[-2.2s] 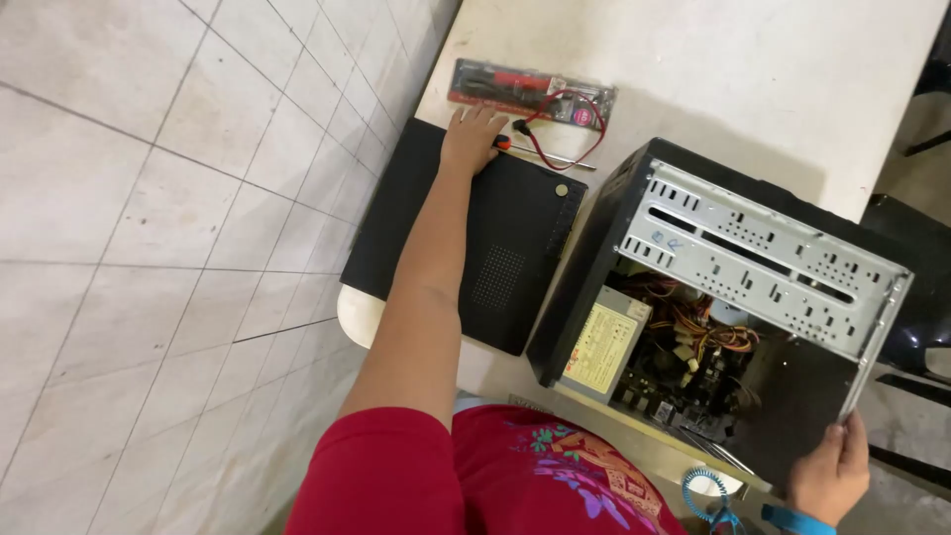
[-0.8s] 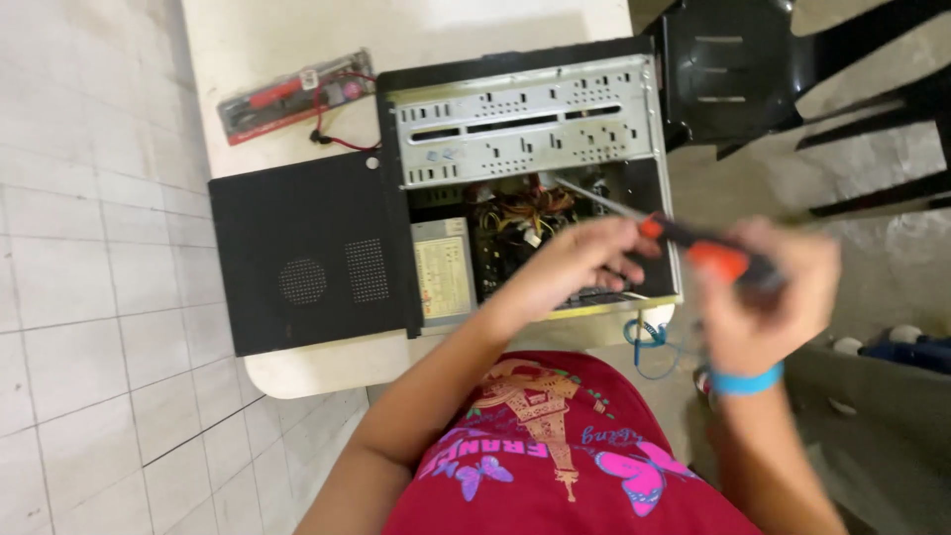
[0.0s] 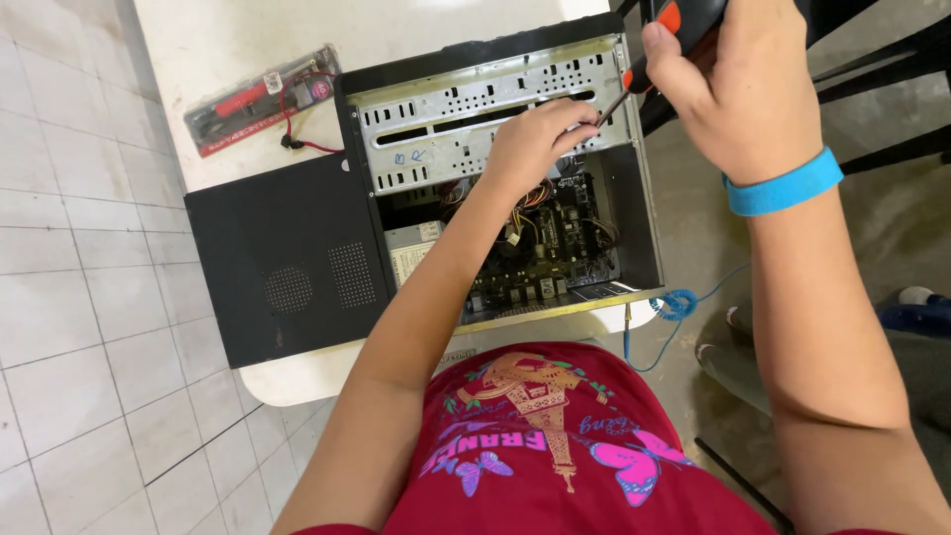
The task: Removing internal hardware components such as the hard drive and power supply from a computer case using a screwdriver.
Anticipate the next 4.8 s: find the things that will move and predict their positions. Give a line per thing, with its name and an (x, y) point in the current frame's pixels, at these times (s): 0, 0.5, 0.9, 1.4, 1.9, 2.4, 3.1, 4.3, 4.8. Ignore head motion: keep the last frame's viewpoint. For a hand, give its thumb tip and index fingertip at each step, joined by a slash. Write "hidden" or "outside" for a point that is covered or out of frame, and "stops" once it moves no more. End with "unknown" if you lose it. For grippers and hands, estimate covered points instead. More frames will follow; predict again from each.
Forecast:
orange and black screwdriver: (636, 79) (629, 72) (618, 75) (642, 98) (643, 118) (604, 127) (626, 83) (630, 77) (634, 59)
left hand: (593, 129)/(595, 124) (591, 124)/(592, 120) (589, 127)/(589, 120) (594, 136)/(606, 119) (598, 142)/(580, 135) (607, 137)/(583, 128) (650, 96)/(612, 86) (648, 99)/(627, 77) (625, 104)/(606, 29)
right hand: (656, 29)/outside (651, 20)/outside (634, 31)/(660, 29) (687, 19)/(674, 7) (631, 112)/(592, 110) (617, 63)/(663, 116) outside (607, 44)/outside (665, 39)/outside

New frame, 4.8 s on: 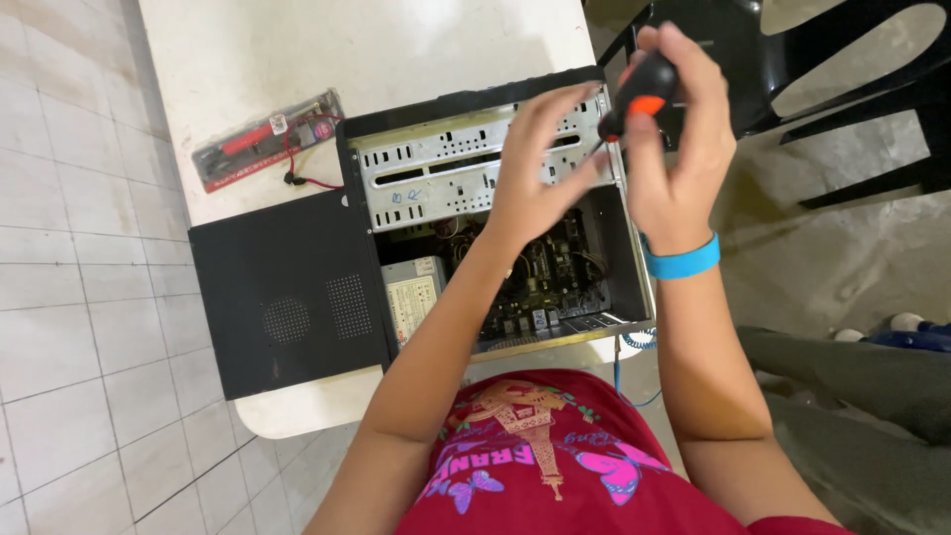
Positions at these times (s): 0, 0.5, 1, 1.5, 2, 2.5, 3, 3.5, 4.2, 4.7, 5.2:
orange and black screwdriver: (617, 122) (707, 123) (731, 275) (702, 288) (605, 249) (270, 291) (316, 314) (321, 299) (326, 299) (321, 310) (314, 322)
silver hard drive: hidden hidden hidden hidden hidden hidden (584, 192) (581, 219) (573, 215) (576, 242) (552, 294)
left hand: (612, 153)/(593, 88) (549, 201)/(561, 198) (559, 172)/(569, 176) (468, 174)/(469, 181) (513, 256)/(523, 225) (293, 302)/(298, 282) (325, 323)/(319, 315) (327, 309)/(318, 303) (332, 306)/(318, 300) (340, 257)/(310, 244) (499, 297)/(483, 246)
right hand: (645, 105)/(664, 41) (777, 82)/outside (839, 250)/(845, 234) (777, 264)/(770, 273) (635, 291)/(630, 277) (557, 199)/(586, 191) (567, 206)/(586, 211) (572, 245)/(580, 251) (577, 254)/(589, 251) (587, 277)/(597, 256) (590, 260)/(591, 256)

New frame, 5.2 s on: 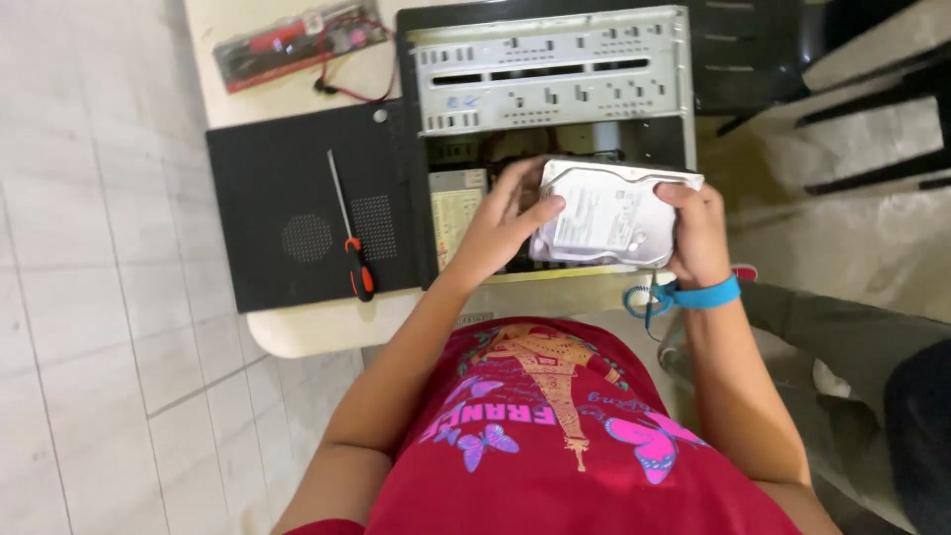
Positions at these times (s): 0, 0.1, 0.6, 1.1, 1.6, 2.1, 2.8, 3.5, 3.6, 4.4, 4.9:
orange and black screwdriver: (352, 241) (352, 241) (352, 241) (352, 241) (352, 241) (352, 241) (352, 241) (352, 241) (352, 241) (357, 238) (415, 273)
silver hard drive: (614, 214) (581, 214) (477, 224) (423, 232) (386, 237) (291, 181) (317, 136) (365, 206) (383, 216) (503, 180) (522, 165)
left hand: (569, 205)/(550, 156) (532, 194)/(521, 181) (403, 238)/(413, 222) (337, 253)/(359, 235) (306, 256)/(336, 240) (232, 184)/(237, 176) (258, 110)/(267, 99) (303, 199)/(289, 183) (316, 214)/(308, 198) (373, 257)/(351, 245) (425, 292)/(412, 274)
right hand: (653, 185)/(652, 182) (617, 180)/(611, 183) (436, 300)/(409, 231) (524, 93)/(526, 78) (529, 89)/(535, 91) (548, 100)/(567, 94) (599, 108)/(594, 103) (400, 209)/(422, 202) (401, 216)/(426, 200) (538, 180)/(543, 175) (560, 170)/(555, 148)

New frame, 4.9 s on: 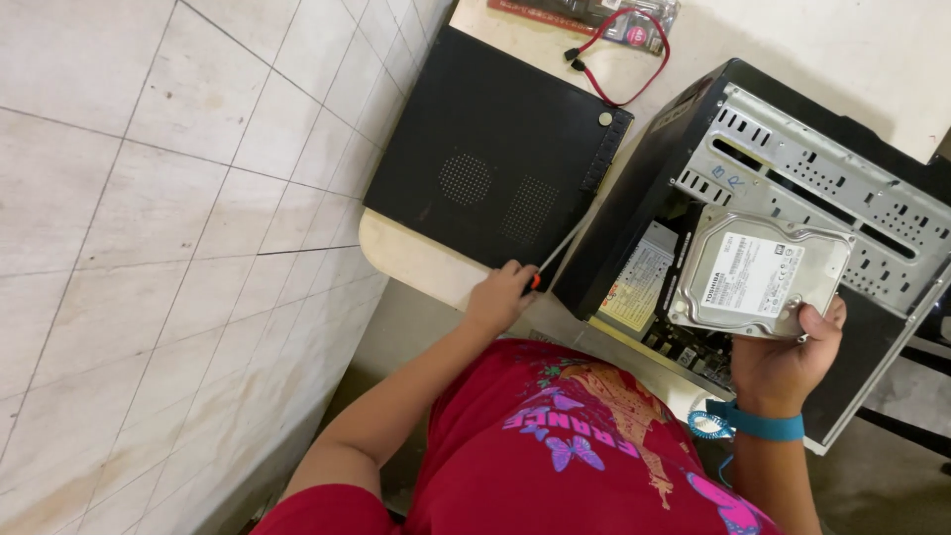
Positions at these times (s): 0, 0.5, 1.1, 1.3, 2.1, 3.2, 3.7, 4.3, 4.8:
silver hard drive: (761, 276) (723, 276) (573, 188) (529, 138) (556, 141) stops
left hand: (536, 296)/(534, 273) (543, 297)/(538, 261) (536, 139)/(533, 149) (511, 94)/(507, 104) (544, 112)/(518, 97) (677, 271)/(692, 257) (565, 144)/(567, 142) (558, 163)/(564, 149) (578, 218)/(576, 201)
right hand: (807, 312)/(812, 288) (770, 310)/(784, 312) (687, 290)/(713, 295) (772, 299)/(796, 306) (833, 318)/(823, 323) (710, 287)/(692, 261) (744, 287)/(737, 270) (745, 300)/(751, 284) (859, 337)/(831, 353)

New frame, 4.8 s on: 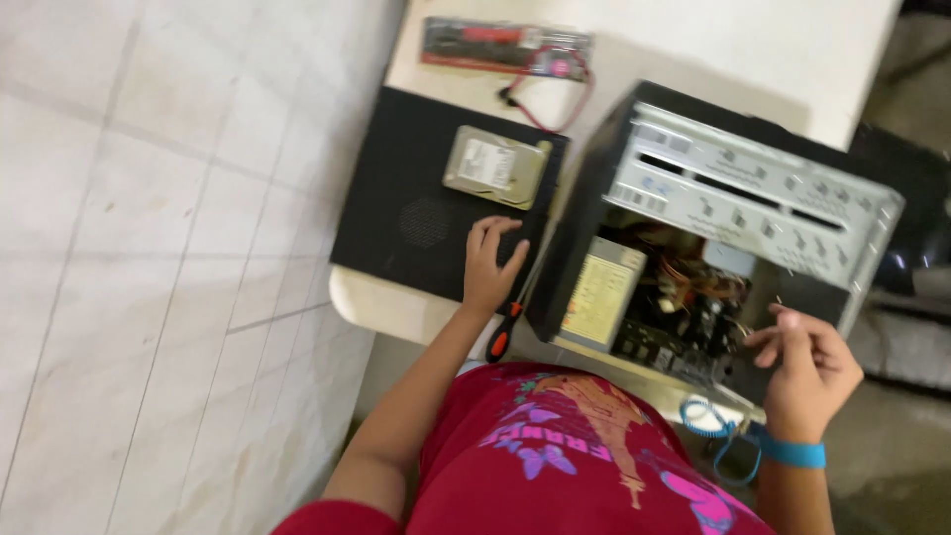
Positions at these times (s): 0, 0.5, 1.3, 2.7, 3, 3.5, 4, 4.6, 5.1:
orange and black screwdriver: (517, 305) (517, 305) (512, 312) (521, 449) stops
open black computer case: (716, 253) (727, 252) (696, 306) stops
left hand: (522, 242)/(519, 225) (589, 296)/(581, 249) (513, 330)/(506, 300) (544, 383)/(553, 380) (545, 381)/(554, 377) (541, 371)/(559, 377) (541, 370)/(551, 365) (545, 361)/(551, 351) (547, 356)/(551, 342)
right hand: (792, 311)/(773, 330) (738, 346)/(738, 359) (724, 435)/(716, 443) (509, 477)/(506, 456) (513, 475)/(500, 453) (516, 474)/(491, 455) (492, 474)/(501, 471) (526, 456)/(511, 446) (513, 461)/(506, 457)

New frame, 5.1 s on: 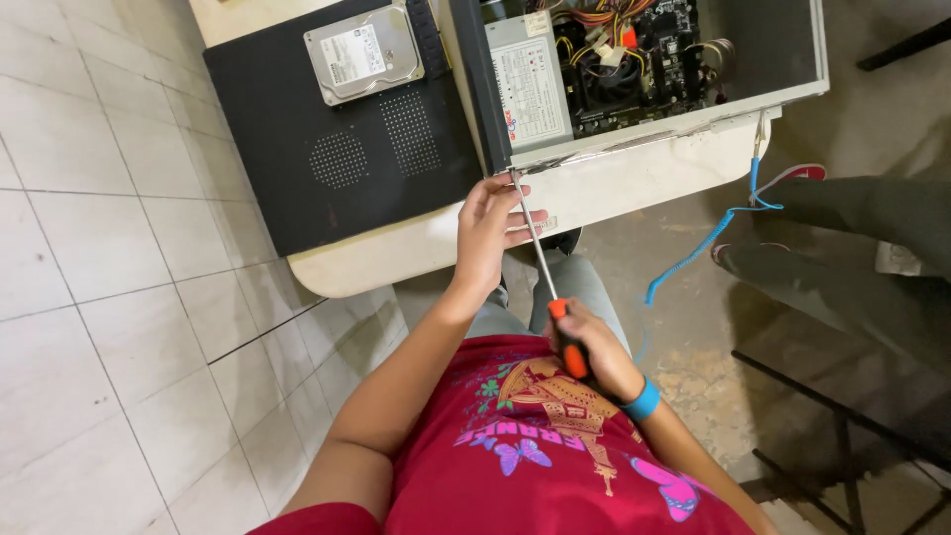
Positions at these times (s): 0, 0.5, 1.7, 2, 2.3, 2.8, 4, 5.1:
orange and black screwdriver: (554, 300) (581, 298) (558, 302) (558, 301) (563, 301) (551, 300) stops
right hand: (555, 319)/(550, 322) (592, 314)/(572, 310) (571, 312)/(543, 312) (568, 313)/(544, 311) (566, 319)/(571, 307) (542, 326)/(553, 311) (550, 321)/(566, 317) (556, 310)/(537, 313)

